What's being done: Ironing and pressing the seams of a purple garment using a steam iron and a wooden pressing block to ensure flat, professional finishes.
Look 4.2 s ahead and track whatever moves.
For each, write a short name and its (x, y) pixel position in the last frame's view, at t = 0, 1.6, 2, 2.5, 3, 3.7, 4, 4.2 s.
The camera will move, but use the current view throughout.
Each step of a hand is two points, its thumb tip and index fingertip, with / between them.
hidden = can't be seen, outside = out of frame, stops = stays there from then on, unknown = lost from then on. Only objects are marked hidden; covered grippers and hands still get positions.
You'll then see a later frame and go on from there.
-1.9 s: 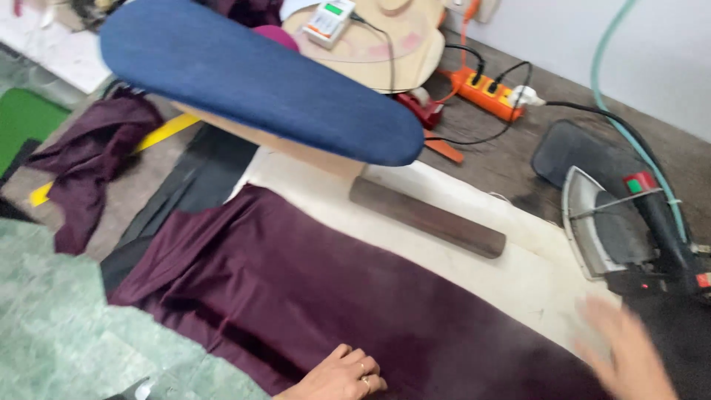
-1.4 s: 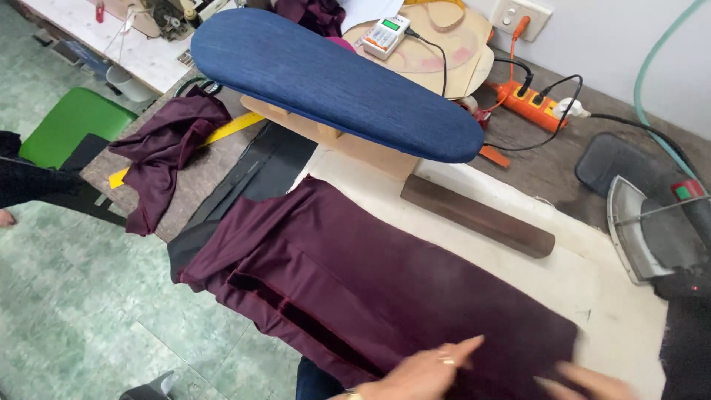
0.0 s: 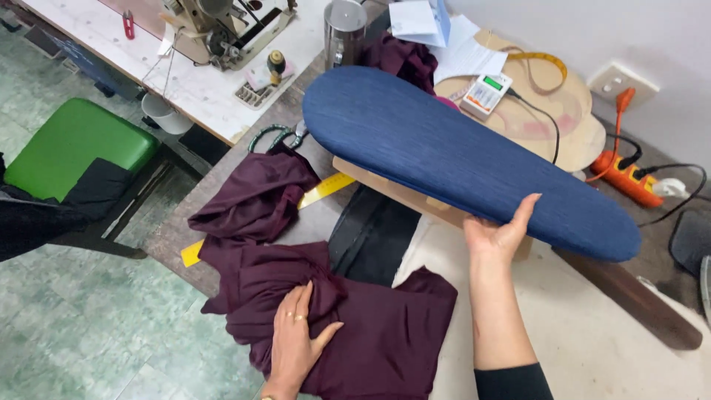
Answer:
large purple garment: (344, 328) (399, 250) (369, 280) (353, 284) (351, 280) (377, 290) (362, 234) (350, 204)
blue padded sleeve board: (461, 161) outside outside stops
left hand: (339, 324)/(308, 285) (641, 192)/(605, 165) (599, 328)/(606, 331) (583, 353)/(586, 348) (625, 389)/(603, 362) (568, 328)/(561, 324) (346, 197)/(344, 217) (325, 209)/(344, 220)
right hand: (536, 195)/(512, 188) outside (660, 361)/(611, 332) (616, 367)/(603, 355) (614, 358)/(595, 350) outside/(580, 361) (651, 211)/(671, 202) (683, 205)/(693, 175)

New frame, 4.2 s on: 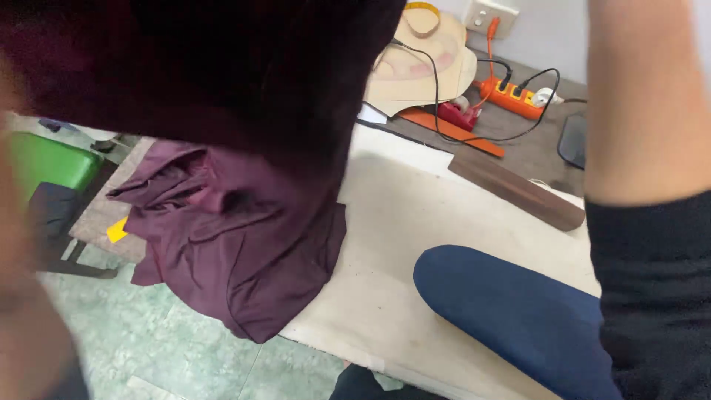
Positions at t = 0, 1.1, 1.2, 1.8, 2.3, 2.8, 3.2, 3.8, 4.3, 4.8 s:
large purple garment: (244, 156) (502, 351) (500, 344) (497, 343) (490, 328) (543, 341) (497, 328) (502, 330) (511, 323) (460, 304)
right hand: (464, 71)/(461, 43) outside/(704, 289) outside outside outside outside outside outside outside outside

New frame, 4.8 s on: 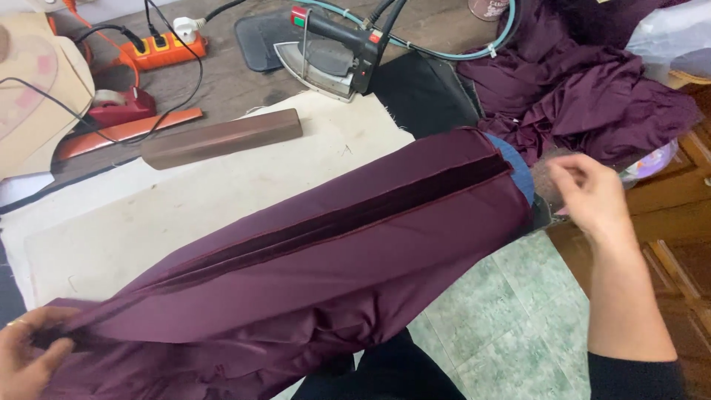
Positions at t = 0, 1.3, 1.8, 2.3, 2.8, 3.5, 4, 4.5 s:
steam iron: (328, 58) (328, 58) (328, 58) (331, 57) (439, 50) (531, 176) (445, 193) (279, 248)
large purple garment: (283, 272) (246, 275) stops
left hand: (67, 344)/(76, 320) (213, 303)/(199, 265) (140, 333)/(116, 305) outside (283, 263)/(262, 235) (414, 225)/(394, 192) (275, 276)/(248, 249) (107, 344)/(91, 321)
right hand: (549, 171)/(545, 169) (494, 184)/(486, 150) (394, 54)/(389, 36) (295, 25)/(313, 41) outside/(458, 18) (538, 163)/(536, 166) (439, 189)/(448, 181) (213, 273)/(279, 233)

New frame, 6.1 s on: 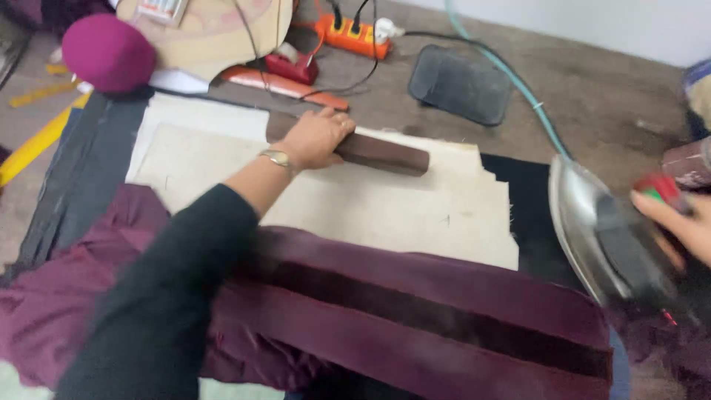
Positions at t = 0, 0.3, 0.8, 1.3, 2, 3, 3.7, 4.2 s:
steam iron: (617, 244) (499, 148) (473, 140) stops
large purple garment: (322, 317) (322, 317) (322, 317) (322, 317) (236, 333) (317, 323) (317, 330) (329, 293)
wooden pressing block: (349, 146) (340, 237) (511, 325) (283, 148) (259, 149) stops
left hand: (338, 162)/(345, 132) (334, 261)/(343, 214) (477, 340)/(509, 310) (283, 165)/(284, 134) (255, 330)/(234, 332) (534, 398)/(523, 386) (210, 226)/(210, 239) (277, 170)/(266, 171)
right hand: (613, 175)/(659, 237) (492, 111)/(518, 142) (526, 98)/(533, 104) (582, 256)/(568, 256) (370, 251)/(377, 252) (583, 252)/(580, 253) (567, 296)/(589, 300) (607, 298)/(621, 283)

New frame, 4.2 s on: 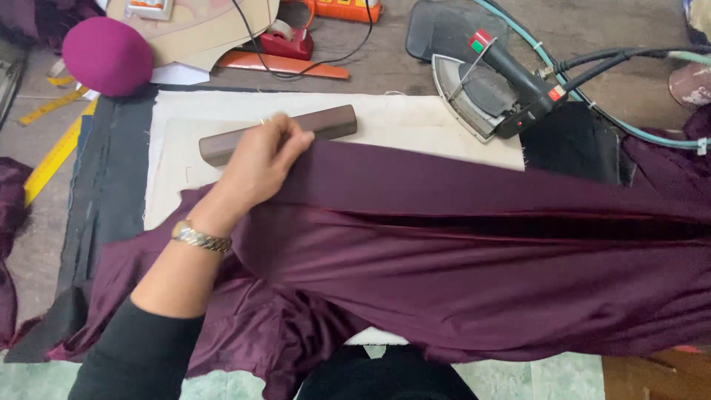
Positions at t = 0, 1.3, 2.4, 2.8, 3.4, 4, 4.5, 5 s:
large purple garment: (378, 256) (382, 266) (374, 272) (368, 279) (358, 273) (362, 276) (359, 277) (346, 271)
left hand: (311, 145)/(298, 149) (305, 290)/(298, 275) (230, 211)/(223, 219) (242, 206)/(225, 204) (445, 284)/(439, 278) (212, 265)/(197, 257) (222, 262)/(237, 246) (222, 245)/(222, 238)
right hand: (646, 229)/(659, 213) (609, 308)/(644, 328) (599, 205)/(604, 205) (600, 206)/(595, 193) (570, 292)/(573, 293) (587, 276)/(596, 286) (543, 111)/(547, 92) (486, 63)/(489, 78)

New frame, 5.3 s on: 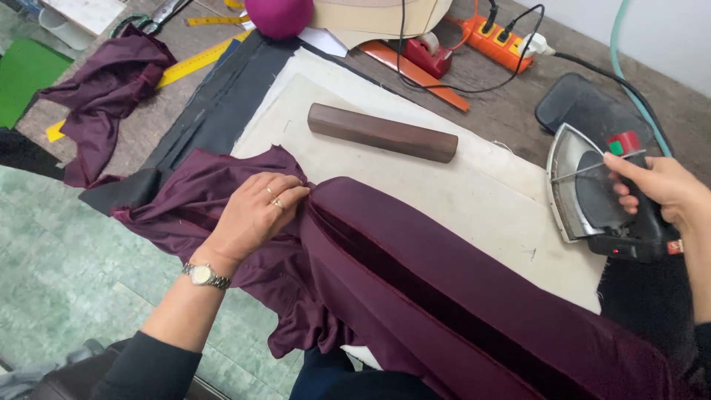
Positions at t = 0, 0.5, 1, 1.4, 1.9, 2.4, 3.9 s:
steam iron: (605, 191) (646, 287) outside outside (449, 366) (310, 272) (584, 172)
large purple garment: (372, 278) (366, 278) (360, 274) (353, 277) stops
wooden pressing block: (382, 132) (382, 132) (382, 132) (382, 132) (382, 132) (382, 132) (392, 201)
left hand: (299, 198)/(303, 189) (280, 219)/(281, 215) (290, 223)/(300, 222) (328, 284)/(357, 263) (285, 250)/(302, 222) (228, 188)/(240, 166) (361, 222)/(381, 174)
right hand: (605, 154)/(616, 175) outside outside outside (447, 341)/(519, 385) (277, 235)/(336, 262) (596, 132)/(602, 150)

